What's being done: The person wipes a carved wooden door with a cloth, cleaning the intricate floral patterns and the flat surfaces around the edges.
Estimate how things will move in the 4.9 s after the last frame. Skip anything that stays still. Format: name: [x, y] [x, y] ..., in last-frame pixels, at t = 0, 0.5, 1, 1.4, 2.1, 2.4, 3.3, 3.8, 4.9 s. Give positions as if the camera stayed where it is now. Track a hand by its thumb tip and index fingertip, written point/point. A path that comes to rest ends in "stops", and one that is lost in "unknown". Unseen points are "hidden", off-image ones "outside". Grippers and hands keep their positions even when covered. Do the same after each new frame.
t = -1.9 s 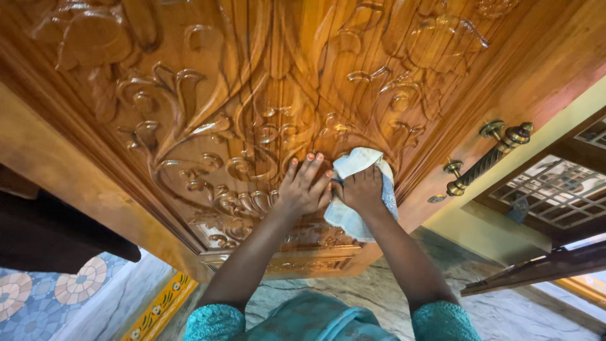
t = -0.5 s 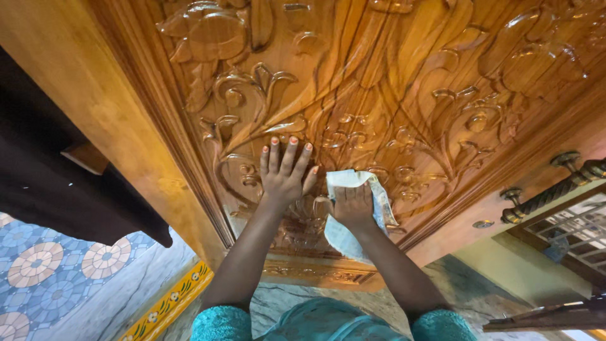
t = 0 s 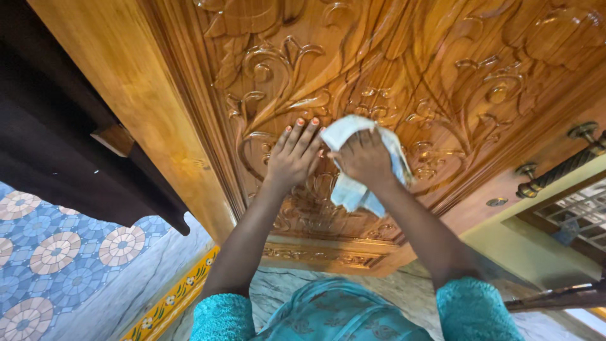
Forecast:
blue patterned cloth: [365, 165] [357, 161] [326, 189] [300, 152] [288, 181] [281, 194] [272, 165] [282, 190] [205, 136]
left hand: [320, 150]/[322, 129] [265, 140]/[257, 120] [255, 139]/[245, 114] [250, 137]/[243, 111] [239, 138]/[232, 117] [245, 140]/[236, 117] [251, 153]/[223, 119] [249, 150]/[221, 116] [143, 134]/[137, 125]
right hand: [329, 157]/[343, 135] [317, 140]/[349, 101] [296, 171]/[326, 148] [274, 138]/[281, 114] [265, 158]/[268, 131] [266, 177]/[271, 154] [246, 142]/[241, 115] [260, 172]/[263, 147] [194, 108]/[203, 79]

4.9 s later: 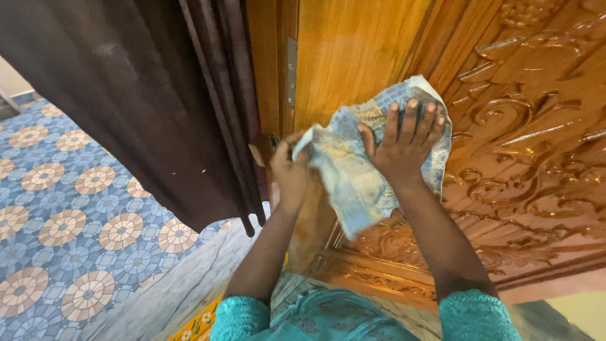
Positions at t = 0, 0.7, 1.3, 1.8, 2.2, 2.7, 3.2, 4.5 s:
blue patterned cloth: [374, 154] [347, 136] [335, 178] [338, 184] [346, 149] [351, 130] [337, 175] [386, 176]
left hand: [308, 148]/[305, 139] [342, 113]/[324, 82] [333, 163]/[321, 142] [333, 177]/[325, 164] [339, 143]/[336, 121] [343, 120]/[340, 90] [332, 163]/[329, 145] [379, 172]/[366, 151]
right hand: [365, 128]/[398, 102] [367, 112]/[396, 87] [341, 160]/[361, 141] [342, 177]/[353, 159] [356, 135]/[380, 114] [358, 106]/[388, 75] [340, 158]/[367, 138] [389, 171]/[426, 150]

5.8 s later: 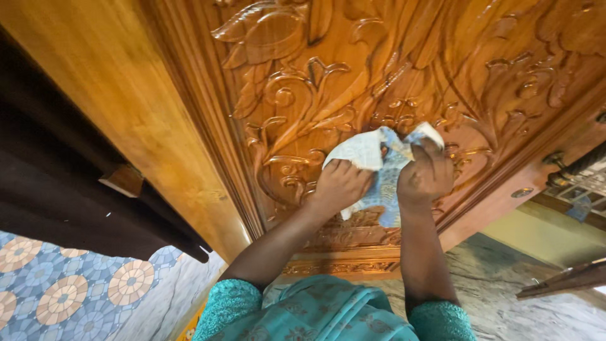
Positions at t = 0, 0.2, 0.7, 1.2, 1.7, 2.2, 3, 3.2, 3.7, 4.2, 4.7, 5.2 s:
blue patterned cloth: [383, 170] [402, 163] [439, 157] [487, 148] [529, 138] [515, 151] [457, 193] [445, 190] [393, 184] [307, 192] [244, 196] [169, 193]
left hand: [369, 178]/[371, 159] [384, 175]/[385, 152] [421, 166]/[423, 142] [474, 155]/[484, 132] [512, 139]/[531, 114] [503, 154]/[515, 128] [434, 197]/[436, 189] [425, 194]/[422, 178] [360, 189]/[354, 167] [283, 197]/[269, 169] [225, 201]/[198, 172] [153, 194]/[110, 162]
right hand: [422, 151]/[413, 144] [416, 146]/[424, 133] [438, 142]/[455, 127] [498, 131]/[536, 107] [553, 116]/[586, 97] [525, 131]/[557, 110] [467, 182]/[490, 170] [445, 180]/[474, 164] [371, 165]/[415, 145] [291, 180]/[329, 161] [232, 188]/[255, 164] [193, 190]/[195, 166]

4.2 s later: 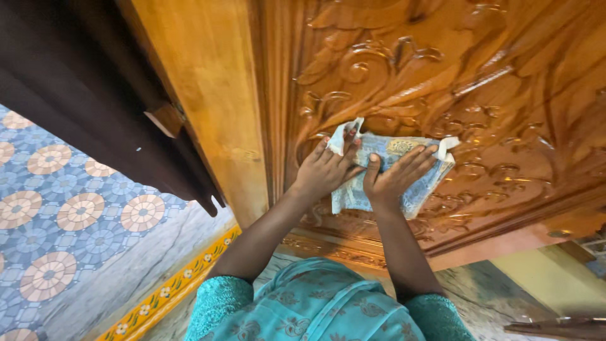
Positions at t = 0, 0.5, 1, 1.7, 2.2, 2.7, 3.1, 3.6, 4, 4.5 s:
blue patterned cloth: [388, 170] [325, 159] [265, 136] [280, 123] [275, 181] [277, 178] [288, 142] [290, 101] [279, 140] [278, 172]
left hand: [360, 169]/[357, 139] [304, 159]/[290, 125] [254, 133]/[228, 93] [281, 110]/[226, 66] [277, 163]/[248, 137] [271, 168]/[257, 146] [282, 139]/[255, 109] [279, 92]/[246, 43] [273, 130]/[246, 94] [270, 166]/[251, 143]
right hand: [375, 155]/[422, 146] [312, 149]/[346, 132] [281, 140]/[294, 118] [294, 117]/[311, 95] [278, 168]/[296, 154] [282, 176]/[301, 163] [293, 132]/[310, 111] [300, 85]/[321, 49] [289, 128]/[305, 106] [282, 165]/[297, 150]

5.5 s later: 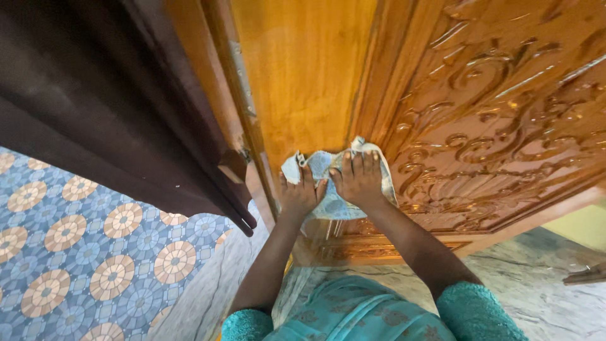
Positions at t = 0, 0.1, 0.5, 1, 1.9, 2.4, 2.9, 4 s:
blue patterned cloth: [337, 182] [342, 173] [377, 154] [453, 144] outside outside outside [563, 152]
left hand: [325, 181]/[303, 164] [329, 172]/[306, 154] [361, 149]/[345, 129] [455, 143]/[444, 125] outside outside [602, 162]/outside [515, 157]/[550, 134]
right hand: [333, 170]/[348, 151] [334, 161]/[352, 140] [372, 142]/[399, 116] [460, 131]/[499, 107] outside outside outside [548, 134]/outside

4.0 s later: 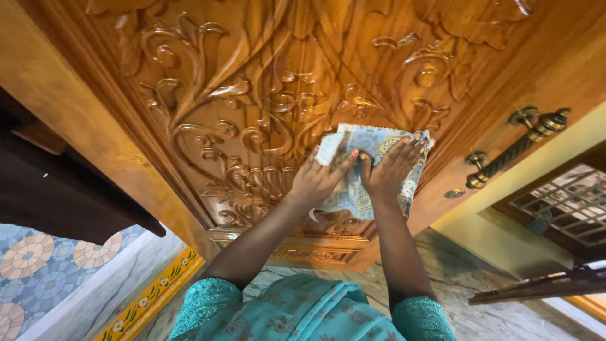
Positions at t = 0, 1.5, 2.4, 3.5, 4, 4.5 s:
blue patterned cloth: [367, 171] [202, 175] [82, 150] [134, 182] [130, 169] [61, 113]
left hand: [335, 171]/[352, 153] [174, 164]/[173, 140] [69, 126]/[24, 94] [137, 174]/[115, 154] [128, 159]/[101, 140] [53, 92]/outside
right hand: [363, 154]/[407, 139] [190, 157]/[209, 135] [103, 134]/[118, 106] [142, 169]/[142, 150] [140, 154]/[144, 133] [86, 89]/[80, 52]

